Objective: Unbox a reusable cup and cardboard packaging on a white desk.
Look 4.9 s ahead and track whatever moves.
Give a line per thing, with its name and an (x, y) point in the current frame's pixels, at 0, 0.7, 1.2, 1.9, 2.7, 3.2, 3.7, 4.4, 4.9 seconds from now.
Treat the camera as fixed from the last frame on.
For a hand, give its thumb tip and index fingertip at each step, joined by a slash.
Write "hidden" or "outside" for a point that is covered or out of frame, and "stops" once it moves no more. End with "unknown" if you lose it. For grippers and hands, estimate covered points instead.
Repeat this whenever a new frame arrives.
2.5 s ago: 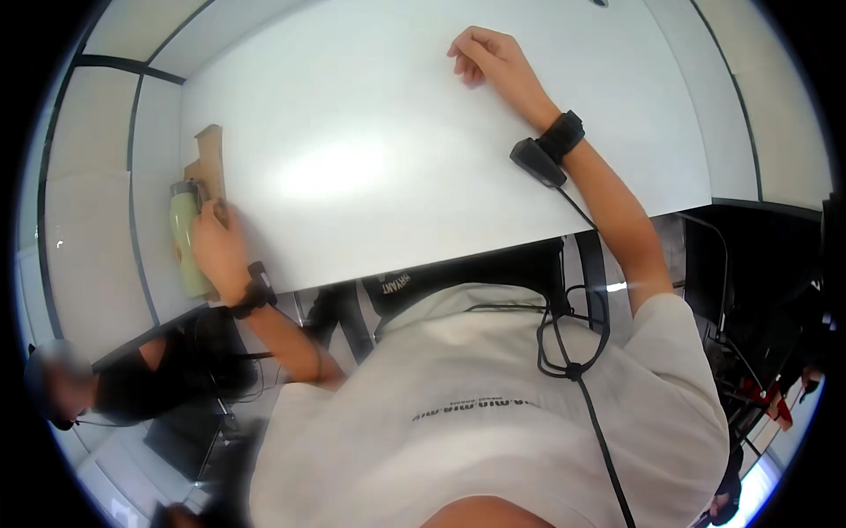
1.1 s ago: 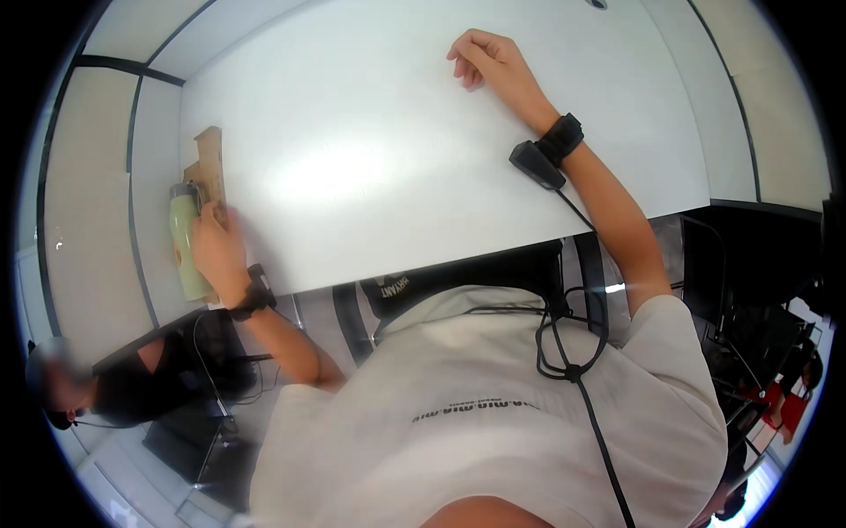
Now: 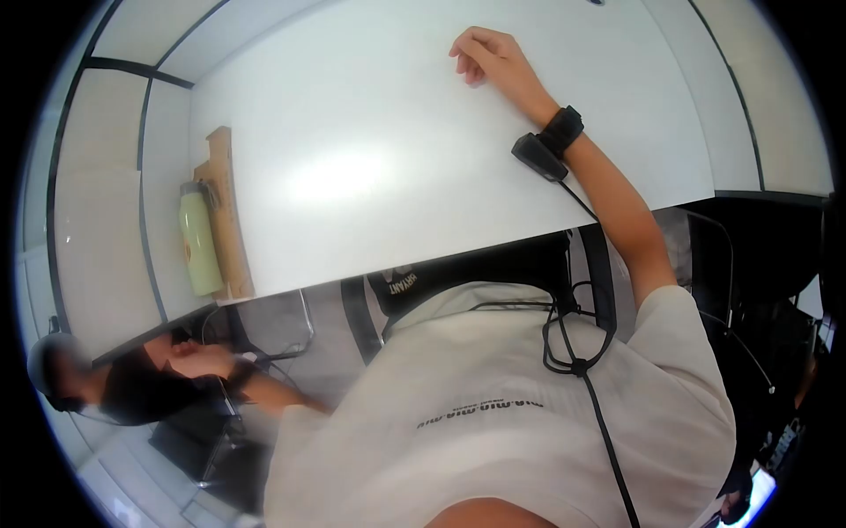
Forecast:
brown and green cardboard box: hidden hidden hidden (166, 360) (367, 43) (366, 43) (409, 44) (418, 53) (417, 56)
left hand: (169, 347)/(168, 337) (165, 301)/(160, 299) (168, 301)/(162, 299) (186, 343)/(183, 353) (368, 55)/(356, 39) (360, 45)/(355, 31) (382, 77)/(344, 36) (360, 85)/(359, 36) (339, 60)/(330, 40)
right hand: (465, 39)/(455, 56) (466, 41)/(456, 55) (465, 39)/(456, 55) (464, 37)/(457, 56) (461, 35)/(438, 35) (426, 89)/(420, 25) (465, 56)/outside (470, 66)/(462, 7) (463, 62)/(466, 17)

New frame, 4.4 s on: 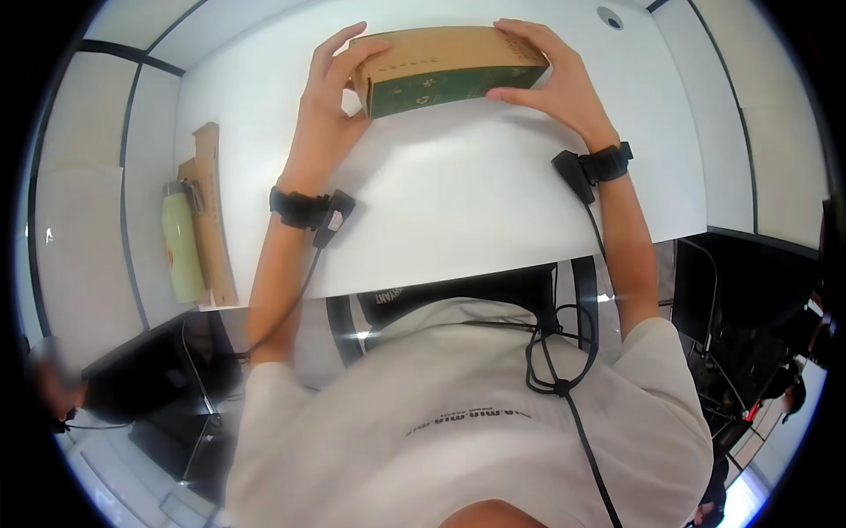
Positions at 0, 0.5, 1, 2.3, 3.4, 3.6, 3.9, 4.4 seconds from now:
brown and green cardboard box: (447, 69) (443, 70) (444, 76) (452, 84) (458, 92) (454, 59) stops
pale green bottle with grey lid: hidden hidden hidden hidden (454, 102) (429, 47) hidden hidden
left hand: (380, 95)/(388, 43) (360, 65)/(349, 37) (384, 82)/(369, 47) (395, 104)/(383, 66) (381, 84)/(399, 61) (366, 73)/(347, 39) (383, 86)/(371, 48) (389, 90)/(368, 94)
right hand: (497, 88)/(499, 24) (489, 82)/(501, 36) (487, 99)/(490, 24) (490, 95)/(479, 45) (488, 96)/(501, 36) (484, 95)/(508, 33) (479, 94)/(503, 39) (482, 90)/(501, 37)

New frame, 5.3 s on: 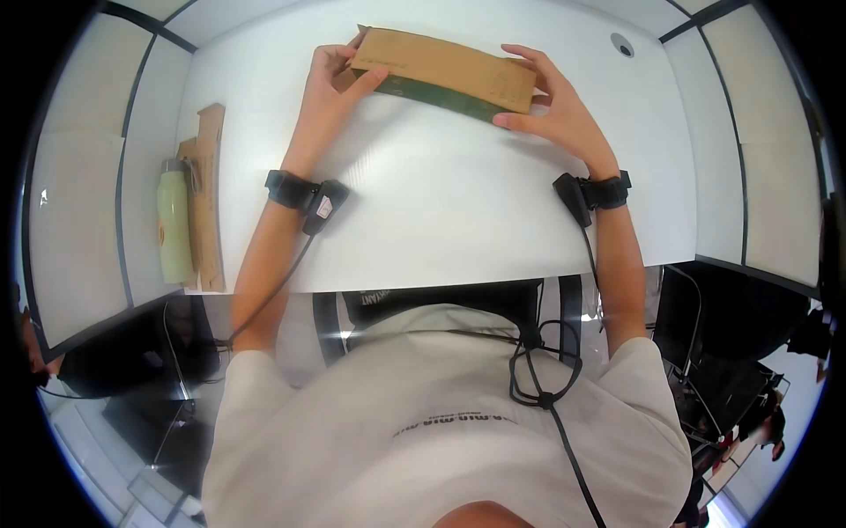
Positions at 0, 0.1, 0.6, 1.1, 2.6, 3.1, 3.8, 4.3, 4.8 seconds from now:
brown and green cardboard box: (443, 73) (432, 75) (416, 73) (419, 70) (431, 71) stops
left hand: (378, 65)/(354, 52) (379, 65)/(347, 36) (363, 64)/(341, 29) (376, 75)/(352, 34) (375, 68)/(351, 37) (380, 72)/(356, 38) (374, 68)/(352, 38) (372, 67)/(350, 42) (376, 72)/(360, 55)
right hand: (496, 118)/(505, 50) (489, 121)/(497, 50) (509, 89)/(505, 62) (507, 87)/(498, 72) (518, 75)/(501, 61) (472, 122)/(485, 57) (512, 97)/(500, 54) (539, 61)/(508, 56) (549, 63)/(519, 56)

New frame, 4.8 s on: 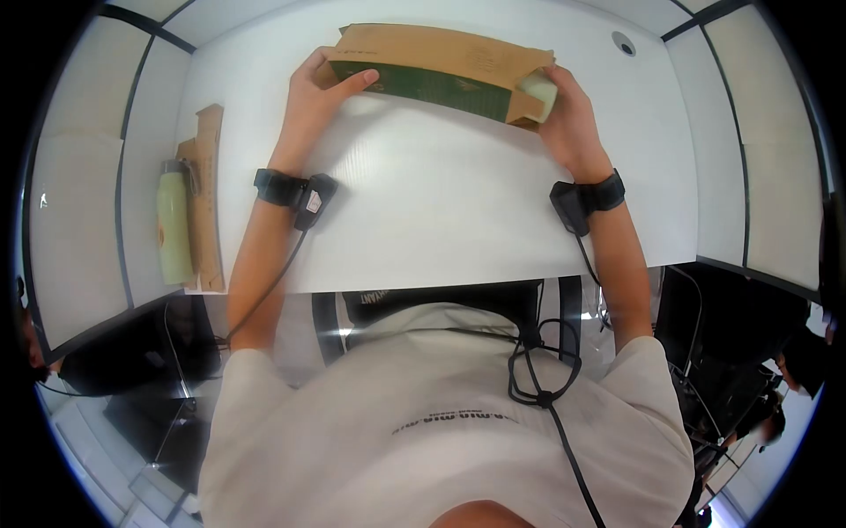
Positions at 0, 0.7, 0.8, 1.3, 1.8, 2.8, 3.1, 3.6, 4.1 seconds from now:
brown and green cardboard box: (430, 71) (419, 74) (429, 59) (396, 79) (372, 72) (336, 56) (312, 53) (326, 55) (340, 56)
pale green bottle with grey lid: (535, 98) (513, 139) (516, 129) (480, 140) (479, 126) (455, 105) (435, 104) (426, 108) (449, 130)
left hand: (374, 71)/(358, 53) (333, 48)/(324, 25) (325, 43)/(310, 19) (414, 80)/(419, 70) (405, 77)/(404, 63) (327, 45)/(339, 31) (292, 38)/(310, 22) unknown
right hand: (548, 61)/(518, 54) (490, 130)/(472, 78) (496, 110)/(479, 71) (464, 145)/(460, 60) (461, 140)/(458, 68) (466, 129)/(456, 90) (465, 145)/(456, 104) (465, 155)/(456, 102) (463, 159)/(451, 113)

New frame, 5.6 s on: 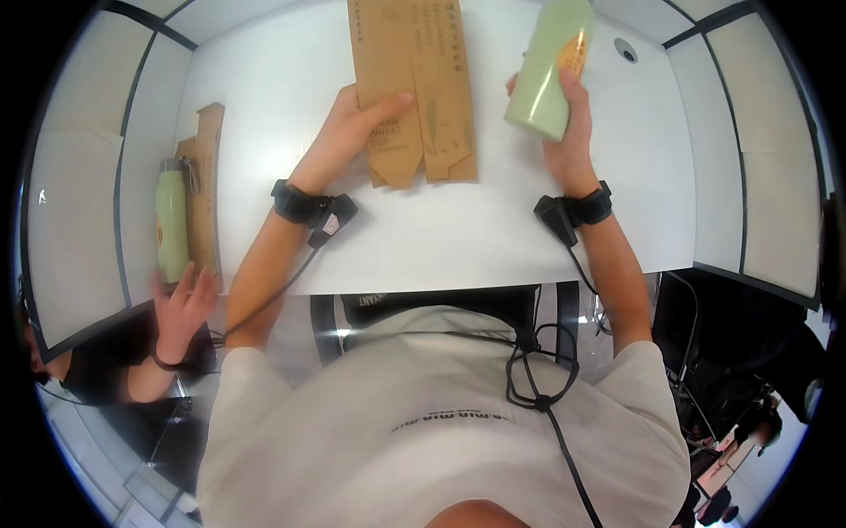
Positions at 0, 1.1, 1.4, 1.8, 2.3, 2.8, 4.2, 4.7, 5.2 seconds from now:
brown and green cardboard box: (412, 86) (413, 87) (416, 90) (421, 98) (436, 106) (424, 108) (246, 172) (230, 167) (225, 164)
pale green bottle with grey lid: (553, 61) (456, 87) (459, 87) (461, 96) (453, 101) (406, 101) (218, 186) (207, 172) (198, 164)
left hand: (409, 93)/(418, 91) (442, 105)/(437, 81) (447, 111)/(442, 86) (456, 116)/(428, 75) (439, 104)/(414, 79) (415, 99)/(367, 50) (215, 187)/(206, 170) (222, 185)/(204, 149) (227, 160)/(206, 120)
right hand: (564, 67)/(523, 56) (450, 130)/(469, 61) (449, 129)/(476, 58) (462, 117)/(486, 65) (494, 90)/(484, 78) (494, 88)/(478, 88) (490, 100)/(481, 98) stops

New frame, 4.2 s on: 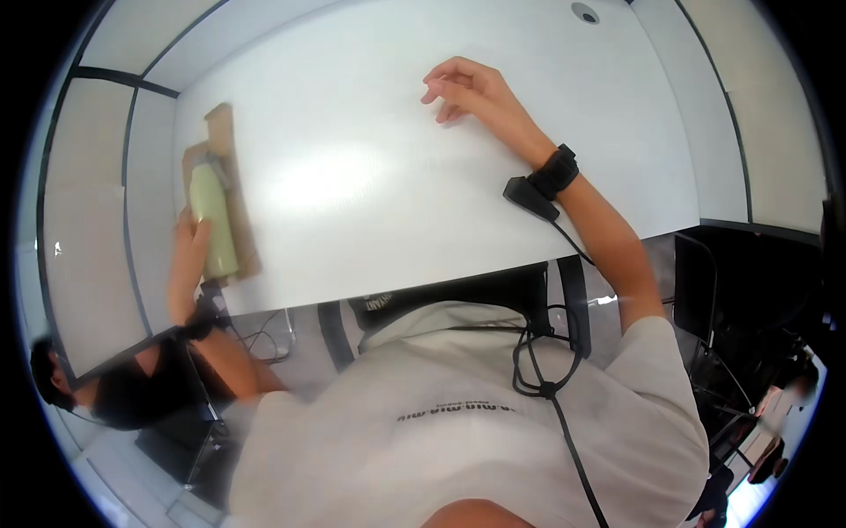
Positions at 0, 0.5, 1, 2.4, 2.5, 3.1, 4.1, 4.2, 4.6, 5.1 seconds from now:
brown and green cardboard box: (231, 198) (212, 196) (208, 194) (199, 229) stops
pale green bottle with grey lid: (211, 215) (197, 204) (188, 197) (168, 231) (169, 230) (174, 236) stops
brown and green cardboard box: hidden hidden hidden hidden hidden hidden hidden hidden (131, 362) (156, 381)
left hand: (204, 216)/(195, 201) (208, 213)/(187, 183) (211, 189)/(186, 156) (175, 229)/(158, 206) (175, 227)/(159, 205) (150, 340)/(158, 328) (147, 309)/(134, 314) (144, 311)/(132, 316) (155, 325)/(141, 339) (171, 340)/(150, 353)

